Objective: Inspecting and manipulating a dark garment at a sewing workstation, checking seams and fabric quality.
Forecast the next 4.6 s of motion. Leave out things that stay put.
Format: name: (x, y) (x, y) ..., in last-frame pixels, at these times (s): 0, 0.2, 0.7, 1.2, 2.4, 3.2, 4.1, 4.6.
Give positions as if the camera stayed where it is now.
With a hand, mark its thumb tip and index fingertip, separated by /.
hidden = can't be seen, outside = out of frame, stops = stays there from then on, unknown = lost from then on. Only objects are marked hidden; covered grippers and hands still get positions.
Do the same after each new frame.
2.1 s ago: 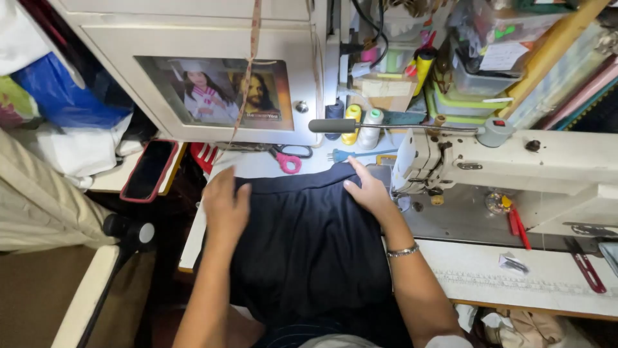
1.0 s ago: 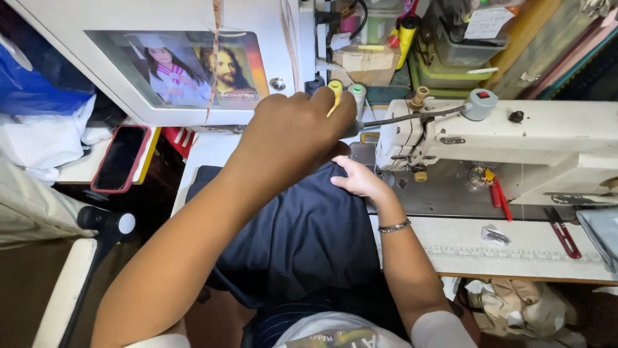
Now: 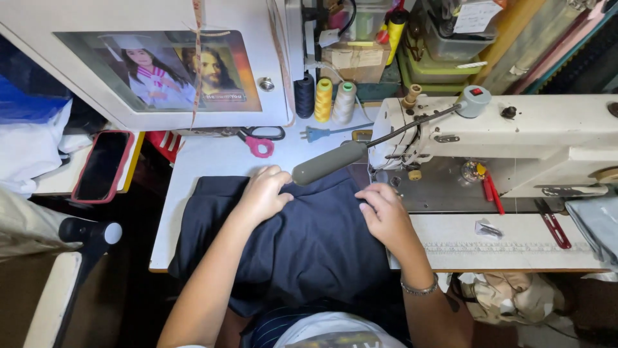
dark navy garment: (290, 242) (289, 243) (289, 247) (287, 253) (284, 232) (286, 225) (292, 225) (286, 231)
left hand: (290, 199)/(290, 182) (308, 216)/(306, 220) (291, 264)/(281, 248) (224, 234)/(184, 221) (302, 203)/(312, 182) (343, 181)/(339, 171) (344, 195)/(328, 176) (331, 181)/(328, 167)
right hand: (363, 204)/(356, 195) (346, 190)/(344, 173) (348, 195)/(346, 177) (346, 209)/(345, 202) (366, 189)/(368, 199) (352, 205)/(358, 177) (387, 215)/(388, 193) (488, 236)/(489, 231)

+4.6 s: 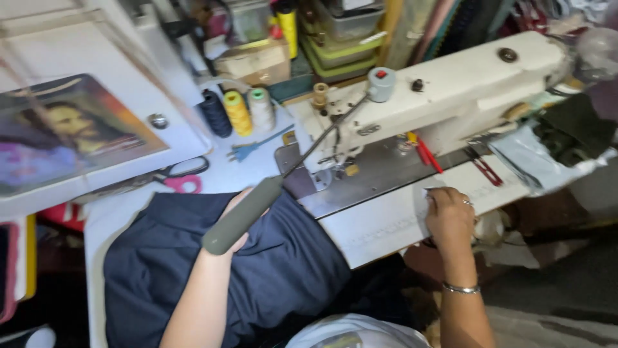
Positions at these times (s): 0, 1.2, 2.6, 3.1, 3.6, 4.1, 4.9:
dark navy garment: (237, 271) (219, 280) (209, 307) (264, 292) (258, 298) (281, 292) (277, 303)
metal razor blade: hidden hidden hidden (341, 243) (364, 233) (386, 223) (343, 246)
small white paper blade wrapper: (428, 192) hidden (285, 202) stops
left hand: (267, 202)/(261, 185) (246, 224)/(250, 205) (241, 245)/(278, 231) (257, 246)/(250, 242) (268, 244)/(260, 219) (187, 264)/(214, 231) (263, 234)/(271, 234)
right hand: (430, 199)/(430, 195) (296, 204)/(295, 193) (277, 310)/(291, 308) (342, 250)/(339, 252) outside/(314, 347) (390, 232)/(384, 232) (345, 262)/(337, 259)

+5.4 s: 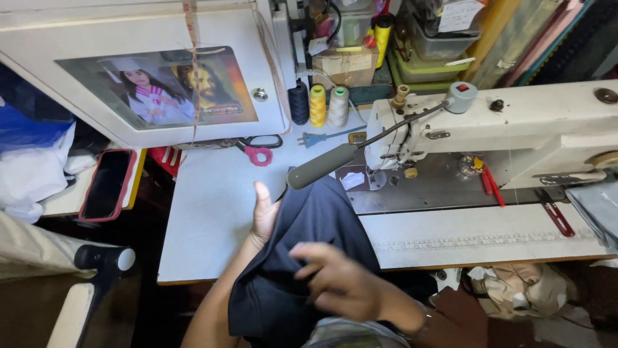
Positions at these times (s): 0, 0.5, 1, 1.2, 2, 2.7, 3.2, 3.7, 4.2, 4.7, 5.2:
dark navy garment: (304, 246) (294, 262) (290, 254) (285, 258) (275, 260) (316, 259) (321, 251) (318, 247) (316, 243) stops
metal razor blade: (383, 243) (374, 253) (362, 244) (321, 243) (309, 254) (342, 199) (339, 182) (329, 180) (320, 178) (316, 185) (312, 184)
left hand: (297, 216)/(308, 205) (268, 243)/(281, 222) (255, 222)/(255, 200) (255, 215)/(251, 198) (252, 225)/(249, 202) (296, 207)/(301, 200) (303, 180)/(302, 171) (299, 181)/(299, 178) (296, 183)/(293, 180) (297, 187)/(296, 181) (299, 187)/(298, 181)
right hand: (319, 300)/(313, 301) (376, 259)/(361, 262) (361, 247)/(365, 254) (323, 245)/(331, 247) (312, 256)/(316, 260) (341, 204)/(346, 209) (337, 186)/(341, 188) (317, 185)/(317, 191) (318, 180)/(322, 181) (317, 190)/(318, 193) (311, 188)/(313, 189)

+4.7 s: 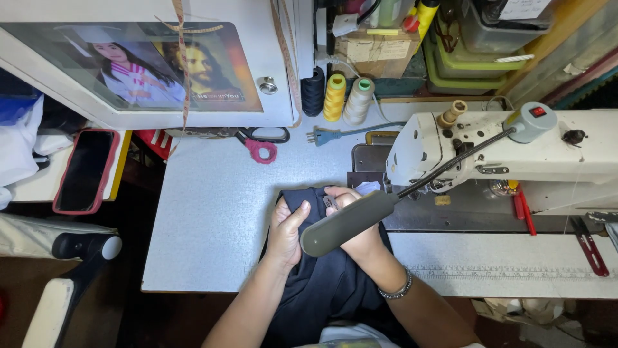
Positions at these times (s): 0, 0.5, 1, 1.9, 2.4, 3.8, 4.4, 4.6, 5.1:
left hand: (307, 202)/(305, 193) (309, 203)/(309, 194) (311, 202)/(309, 193) (304, 202)/(307, 189) (299, 190)/(308, 196) (316, 210)/(311, 206) stops
right hand: (329, 207)/(331, 210) (324, 209)/(326, 210) (324, 210)/(325, 206) (331, 203)/(328, 196) (327, 207)/(322, 203) (329, 208)/(324, 195) (329, 209)/(322, 199) stops

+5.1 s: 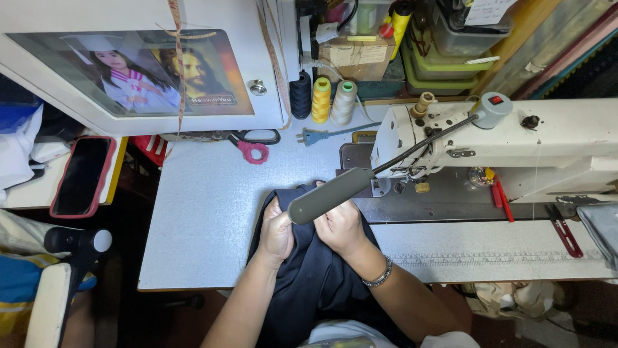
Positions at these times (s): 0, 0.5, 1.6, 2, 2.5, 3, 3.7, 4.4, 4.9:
dark navy garment: (314, 269) (312, 269) (312, 271) (313, 272) (313, 273) (313, 272) (312, 271) (314, 269) (284, 272)
left hand: (307, 204)/(303, 199) (308, 206)/(307, 197) (305, 200)/(299, 192) (307, 204)/(301, 192) (308, 206)/(302, 189) (305, 205)/(301, 187) (295, 198)/(298, 185) (285, 192)/(295, 181) (218, 224)/(232, 201)
right hand: (320, 202)/(311, 194) (317, 204)/(308, 197) (319, 205)/(315, 207) (317, 204)/(312, 206) (317, 202)/(311, 206) (319, 201)/(312, 204) (317, 201)/(312, 204) (322, 198)/(319, 200) (331, 318)/(342, 318)

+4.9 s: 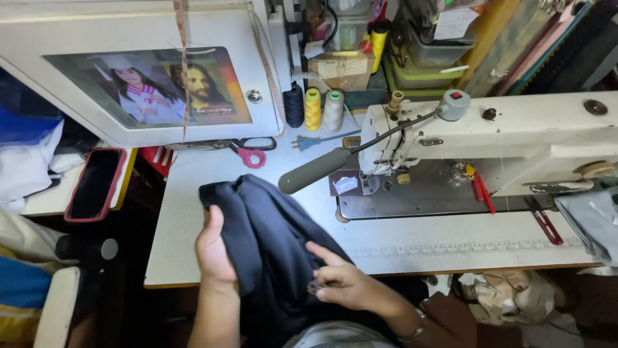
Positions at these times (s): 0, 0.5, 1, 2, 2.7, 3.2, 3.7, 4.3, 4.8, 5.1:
dark navy garment: (275, 251) (271, 311) (310, 255) (307, 257) (302, 262) (310, 261) (309, 261) (307, 255) stops
metal razor blade: (315, 287) (339, 246) (361, 207) (335, 188) (303, 172) (307, 187) hidden hidden hidden hidden
right hand: (319, 293)/(329, 293) (455, 291)/(448, 285) (354, 214)/(359, 213) (331, 191)/(335, 188) (300, 176)/(300, 182) (309, 195)/(307, 199) (307, 204)/(306, 211) (298, 206)/(293, 207) stops

